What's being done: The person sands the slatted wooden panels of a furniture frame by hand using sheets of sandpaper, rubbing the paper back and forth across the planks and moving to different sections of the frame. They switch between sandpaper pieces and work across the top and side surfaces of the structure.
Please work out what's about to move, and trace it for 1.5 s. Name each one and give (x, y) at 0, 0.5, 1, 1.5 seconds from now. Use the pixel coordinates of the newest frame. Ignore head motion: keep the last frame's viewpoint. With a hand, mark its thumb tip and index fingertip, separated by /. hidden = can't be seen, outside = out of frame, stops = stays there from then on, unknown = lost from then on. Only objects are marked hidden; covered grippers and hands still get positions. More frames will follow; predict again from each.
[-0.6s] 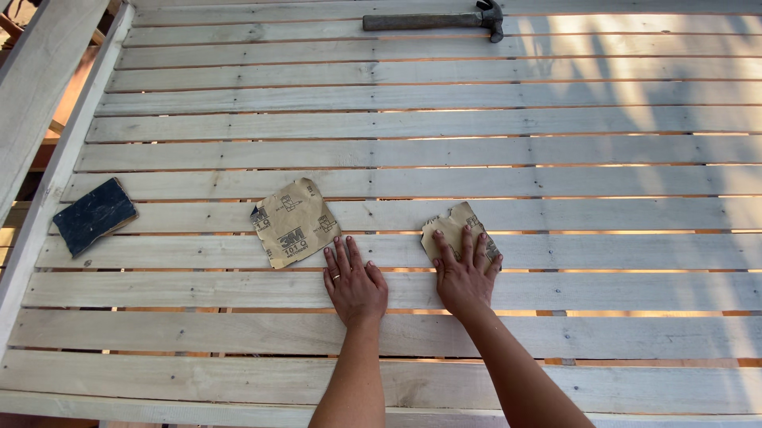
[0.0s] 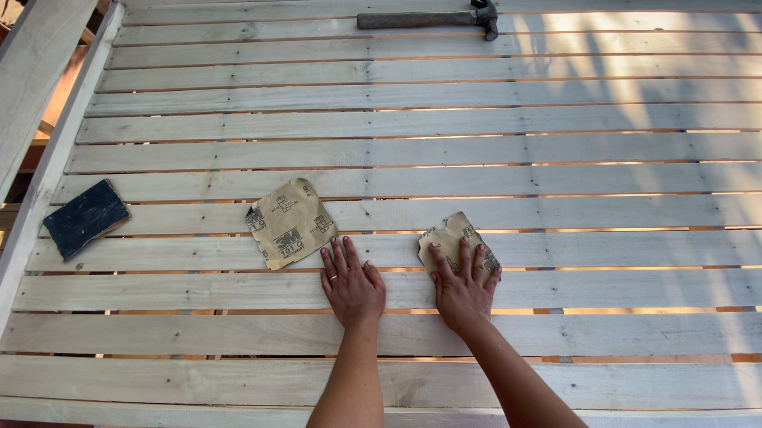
small torn tan sandpaper piece: (457, 246) (447, 229) (464, 236) (448, 220)
right hand: (431, 265)/(431, 241) (428, 263)/(423, 238) (435, 257)/(434, 234) (428, 244)/(430, 221)

